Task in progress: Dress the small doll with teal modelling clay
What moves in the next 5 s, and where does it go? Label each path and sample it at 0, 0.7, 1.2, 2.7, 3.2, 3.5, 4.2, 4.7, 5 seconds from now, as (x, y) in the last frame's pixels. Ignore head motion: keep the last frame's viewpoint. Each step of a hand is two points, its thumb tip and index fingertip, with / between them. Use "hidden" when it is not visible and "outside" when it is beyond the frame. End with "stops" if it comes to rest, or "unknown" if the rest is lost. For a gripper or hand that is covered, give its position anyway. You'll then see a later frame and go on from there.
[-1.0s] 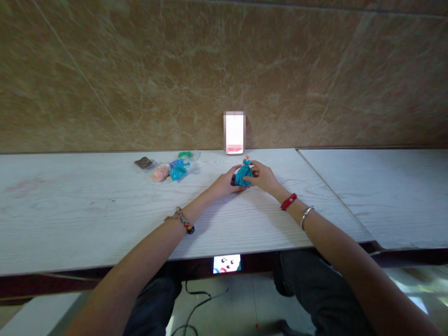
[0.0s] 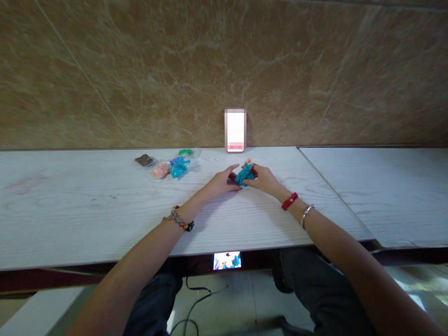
left hand: (240, 189)/(240, 165) (243, 187)/(243, 169) (244, 190)/(244, 171) (244, 192)/(237, 159) (236, 193)/(236, 163) (237, 189)/(237, 165) (236, 192)/(238, 167) (237, 189)/(234, 184) (237, 191)/(234, 182)
right hand: (244, 182)/(242, 170) (248, 174)/(249, 167) (241, 177)/(242, 170) (243, 178)/(241, 168) (242, 183)/(239, 167) (242, 180)/(240, 162) (241, 181)/(239, 161) (242, 178)/(240, 161) (243, 182)/(238, 164)

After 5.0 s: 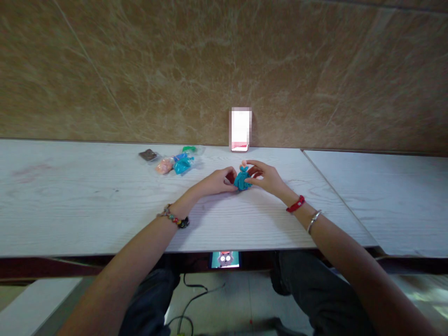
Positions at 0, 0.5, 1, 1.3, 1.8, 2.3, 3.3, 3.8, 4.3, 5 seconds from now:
left hand: (240, 190)/(237, 181) (240, 188)/(238, 177) (240, 186)/(237, 179) (237, 174)/(237, 171) (228, 162)/(230, 170) (234, 190)/(233, 186) (171, 153)/(170, 149) (185, 170)/(184, 165) (184, 169)/(184, 162) (180, 168)/(182, 156)
right hand: (246, 181)/(242, 163) (245, 180)/(243, 163) (246, 179)/(243, 163) (248, 175)/(248, 165) (244, 179)/(237, 166) (260, 176)/(256, 176) (214, 163)/(214, 163) (196, 160)/(192, 161) (186, 164)/(184, 163) (183, 165)/(191, 168)

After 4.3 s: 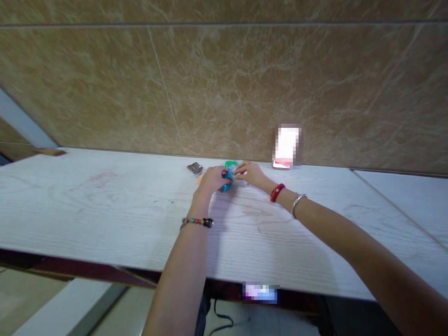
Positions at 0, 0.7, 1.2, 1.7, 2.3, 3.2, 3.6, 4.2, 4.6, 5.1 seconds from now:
small piece of teal clay: hidden hidden hidden hidden (311, 181) (306, 213) (308, 221) (302, 217) stops
left hand: (231, 182)/(230, 175) (228, 181)/(229, 170) (229, 181)/(225, 171) (231, 180)/(229, 171) (246, 171)/(251, 165) (276, 193)/(277, 196) (278, 194)/(280, 197) (287, 202)/(287, 203) (279, 193)/(277, 196) (279, 192)/(275, 196)
right hand: (234, 177)/(232, 176) (232, 178)/(240, 182) (233, 182)/(239, 184) unknown

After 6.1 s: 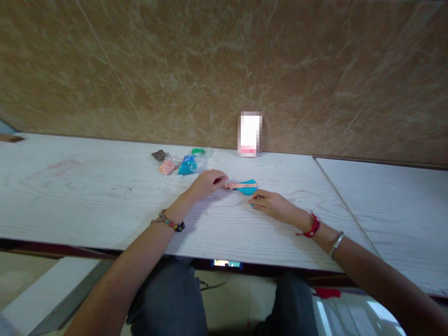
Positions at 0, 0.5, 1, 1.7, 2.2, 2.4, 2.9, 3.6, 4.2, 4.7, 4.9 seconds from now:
small piece of teal clay: (253, 205) (245, 206) (247, 207) (250, 208) (255, 206) (256, 205) hidden hidden (260, 207) stops
left hand: (226, 179)/(227, 183) (223, 173)/(225, 174) (225, 178)/(225, 181) (221, 176)/(223, 178) (222, 176)/(223, 178) (221, 176)/(222, 178) (221, 175)/(221, 177) (219, 174)/(220, 177) (216, 175)/(216, 178) (210, 176)/(210, 180) (209, 174)/(209, 179)
right hand: (252, 207)/(245, 206) (244, 208)/(238, 206) (247, 213)/(242, 209) (255, 215)/(248, 212) (251, 210)/(249, 208) (252, 209)/(250, 208) (250, 211)/(246, 211) (256, 212)/(251, 216) (262, 212)/(253, 211) stops

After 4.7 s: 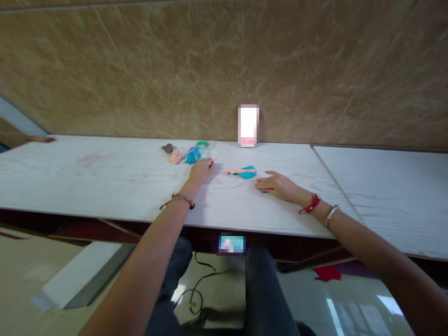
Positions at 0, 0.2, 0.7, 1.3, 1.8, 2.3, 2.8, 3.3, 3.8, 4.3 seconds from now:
small piece of teal clay: (260, 190) (260, 187) (258, 187) (256, 187) (251, 187) (245, 186) (249, 186) (248, 187) (249, 188) hidden
left hand: (213, 163)/(213, 168) (212, 162)/(212, 167) (212, 161)/(211, 167) (213, 162)/(212, 168) (216, 158)/(218, 160) (219, 150)/(222, 152) (227, 157)/(228, 159) stops
right hand: (258, 192)/(251, 192) (259, 192)/(252, 191) (258, 190)/(253, 188) (255, 188)/(253, 189) (259, 168)/(257, 170) (245, 188)/(242, 188) (248, 187)/(245, 187) (247, 190)/(246, 190) (247, 192)/(245, 195) (247, 195)/(244, 198)

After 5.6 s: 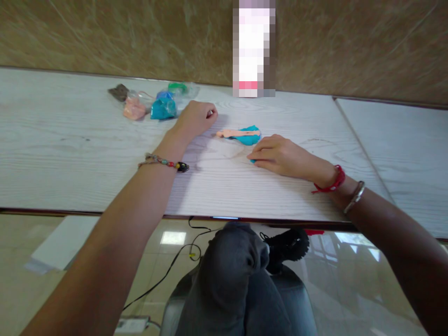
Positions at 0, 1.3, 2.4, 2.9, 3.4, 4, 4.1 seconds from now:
small piece of teal clay: (253, 161) hidden (245, 167) (243, 167) (246, 173) (247, 180) (243, 177)
right hand: (254, 163)/(248, 165) (248, 173)/(243, 172) (252, 179)/(238, 167) (255, 193)/(237, 166) (254, 197)/(236, 170) (257, 200)/(235, 180) (256, 196)/(235, 176)

